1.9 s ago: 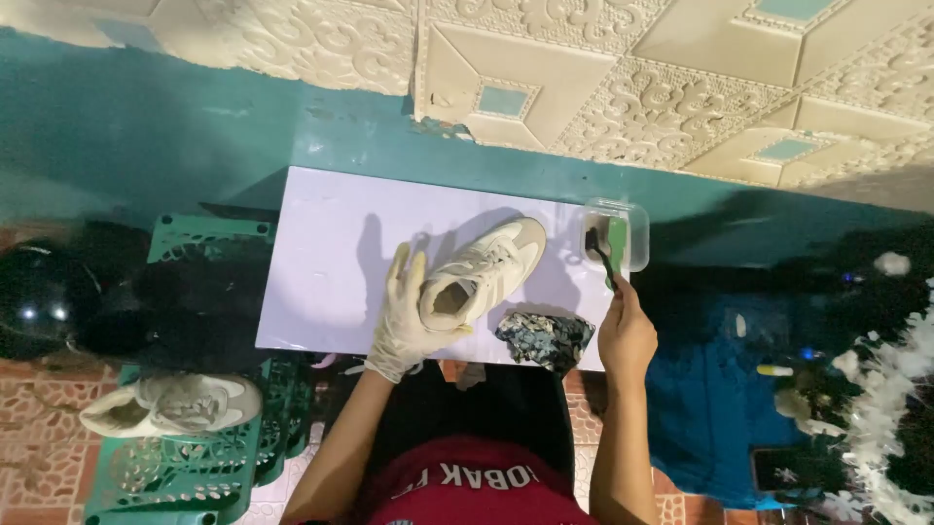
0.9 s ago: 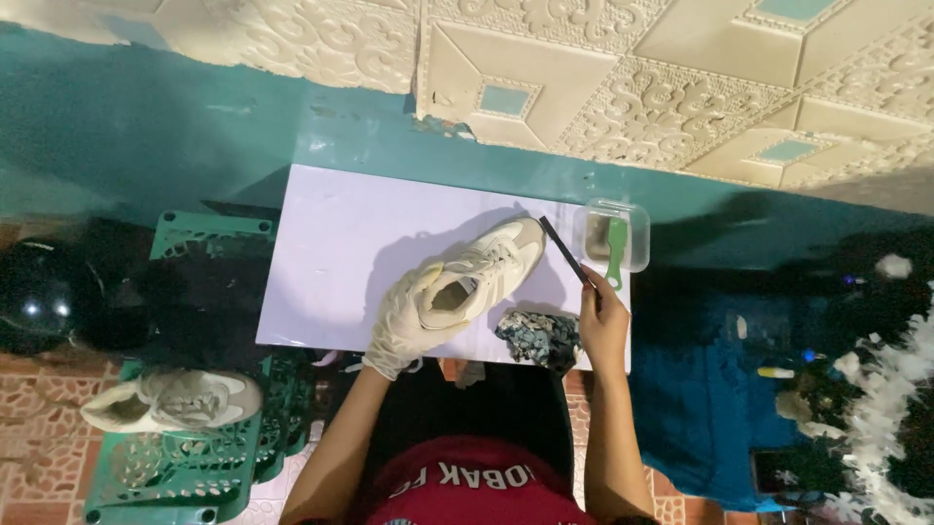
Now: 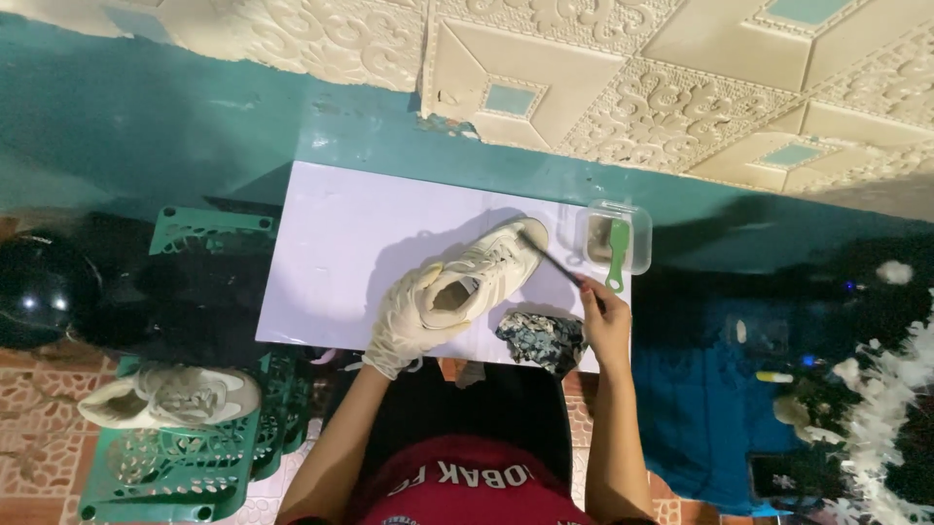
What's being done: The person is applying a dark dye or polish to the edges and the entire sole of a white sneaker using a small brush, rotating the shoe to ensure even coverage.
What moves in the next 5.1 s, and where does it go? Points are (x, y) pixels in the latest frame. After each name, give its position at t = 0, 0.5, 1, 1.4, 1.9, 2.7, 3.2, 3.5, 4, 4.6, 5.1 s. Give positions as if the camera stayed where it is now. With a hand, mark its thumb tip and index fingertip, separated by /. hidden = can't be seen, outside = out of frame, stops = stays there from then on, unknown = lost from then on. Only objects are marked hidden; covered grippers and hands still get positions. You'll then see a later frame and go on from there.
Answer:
small black brush: (555, 262) (565, 256) (546, 255) (555, 238) (568, 244) (568, 267) (553, 297) (557, 289) (552, 297) (552, 282) (559, 257)
right hand: (587, 286)/(581, 275) (597, 285)/(589, 272) (580, 278)/(569, 267) (584, 264)/(577, 253) (599, 267)/(594, 257) (603, 294)/(591, 282) (593, 303)/(580, 297) (597, 306)/(583, 298) (593, 307)/(581, 302) (593, 299)/(583, 293) (587, 289)/(577, 273)

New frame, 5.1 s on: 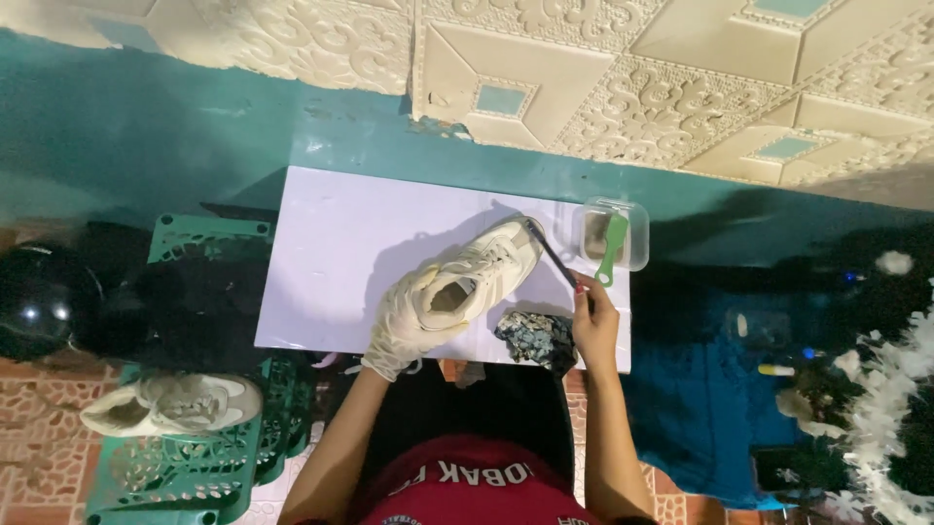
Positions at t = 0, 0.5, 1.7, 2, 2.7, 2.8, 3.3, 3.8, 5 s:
white sneaker with brown sole: (480, 273) (480, 273) (479, 273) (479, 271) (480, 272) (481, 272) (481, 273) (481, 273) (456, 267)
small black brush: (555, 257) (516, 257) (523, 247) (559, 272) (517, 255) (540, 244) (496, 254) (519, 247) (607, 250)
left hand: (470, 323)/(436, 268) (466, 328)/(441, 272) (483, 324)/(457, 268) (485, 327)/(452, 266) (473, 328)/(448, 273) (471, 324)/(456, 283) (463, 326)/(451, 287) (467, 325)/(449, 276) (399, 286)/(366, 251)
right hand: (583, 288)/(573, 272) (552, 281)/(536, 268) (559, 271)/(543, 256) (598, 296)/(582, 305) (541, 284)/(535, 264) (558, 276)/(554, 255) (525, 283)/(515, 262) (545, 283)/(536, 259) (613, 276)/(610, 259)

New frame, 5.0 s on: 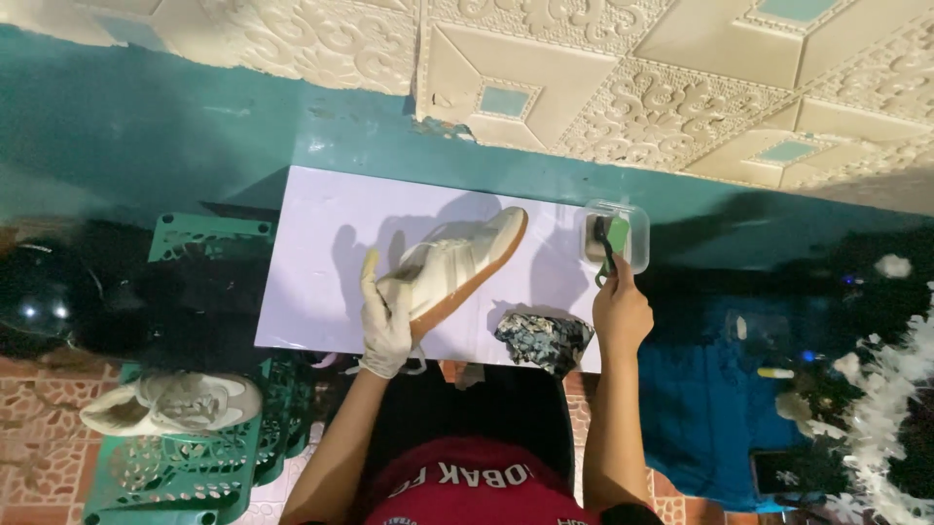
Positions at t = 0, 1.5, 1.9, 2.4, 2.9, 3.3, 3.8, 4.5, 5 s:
white sneaker with brown sole: (457, 267) (444, 258) (448, 250) (444, 221) stops
small black brush: (607, 251) (514, 260) (507, 246) (441, 259) (426, 280) (439, 275) (442, 284) (413, 269) (479, 239)
left hand: (400, 286)/(368, 251) (397, 278)/(361, 244) (400, 277)/(370, 242) (394, 243)/(366, 222) (383, 224)/(365, 199) (380, 234)/(359, 209) (385, 236)/(365, 205) (364, 242)/(361, 215) (406, 245)/(365, 212)
right hand: (614, 277)/(611, 260) (535, 297)/(529, 275) (527, 280)/(523, 261) (478, 284)/(465, 268) (462, 311)/(450, 291) (470, 313)/(460, 291) (471, 320)/(461, 295) (453, 306)/(435, 282) (497, 285)/(493, 253)

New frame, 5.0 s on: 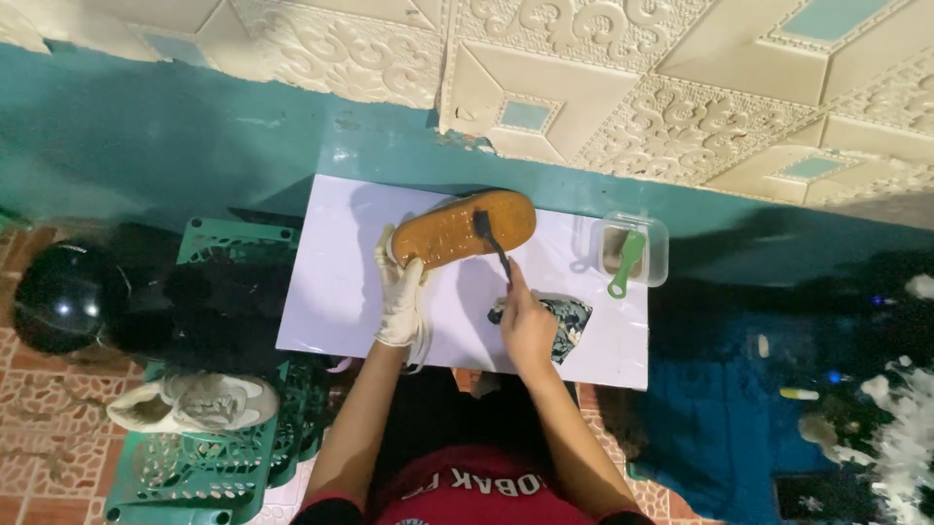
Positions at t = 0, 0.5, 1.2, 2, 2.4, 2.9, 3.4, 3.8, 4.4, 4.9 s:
small black brush: (498, 248) (633, 251) (624, 258) (506, 239) (489, 248) (524, 253) (499, 275) (512, 268) (544, 241) (509, 237)
right hand: (514, 294)/(511, 261) (635, 296)/(633, 269) (628, 291)/(625, 268) (519, 284)/(516, 252) (509, 296)/(500, 266) (537, 303)/(534, 270) (519, 323)/(510, 291) (532, 318)/(522, 284) (555, 281)/(554, 251) (531, 281)/(525, 250)

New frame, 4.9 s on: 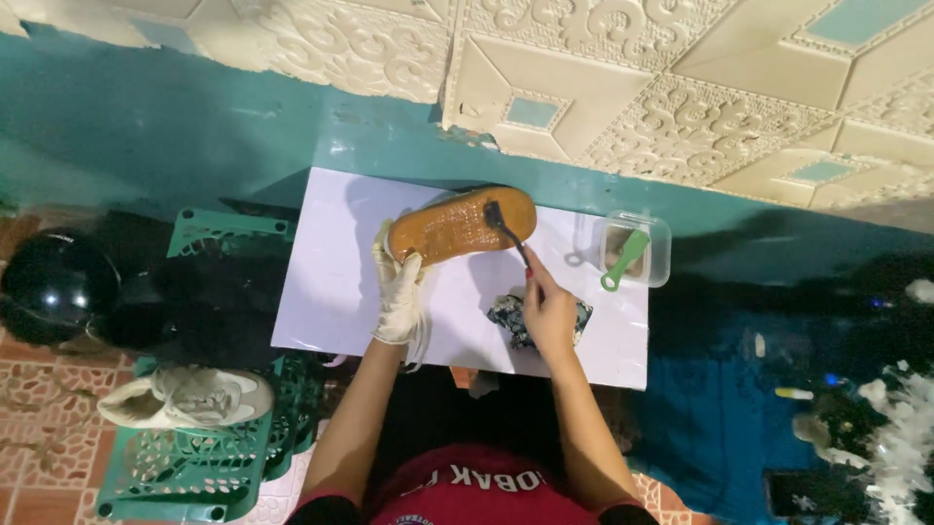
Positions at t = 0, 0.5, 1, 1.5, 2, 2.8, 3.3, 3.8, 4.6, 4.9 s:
small black brush: (512, 236) (498, 235) (410, 274) (461, 239) (420, 263) (458, 269) (505, 254) (492, 264) (512, 262) (515, 255)
right hand: (533, 282)/(528, 250) (515, 282)/(509, 250) (455, 308)/(434, 286) (488, 286)/(474, 255) (462, 300)/(442, 278) (492, 313)/(477, 285) (529, 300)/(521, 269) (514, 316)/(505, 283) (538, 307)/(526, 276) (543, 299)/(529, 266)

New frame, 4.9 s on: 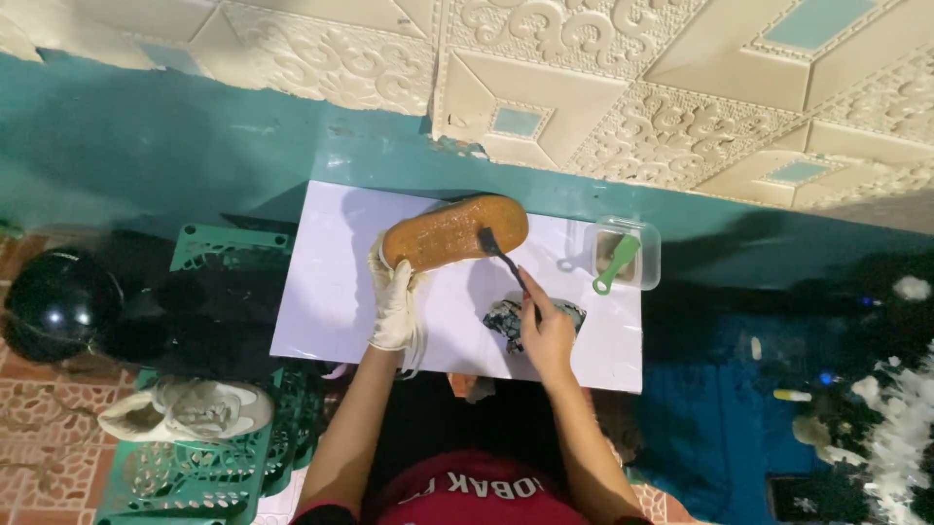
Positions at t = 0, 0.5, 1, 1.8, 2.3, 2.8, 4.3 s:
small black brush: (506, 261) (507, 256) (489, 256) (511, 238) (527, 238) (536, 250) (546, 248)
right hand: (535, 302)/(520, 271) (528, 293)/(520, 269) (514, 283)/(503, 261) (524, 272)/(520, 247) (543, 270)/(537, 246) (553, 289)/(546, 261) (564, 281)/(553, 256)

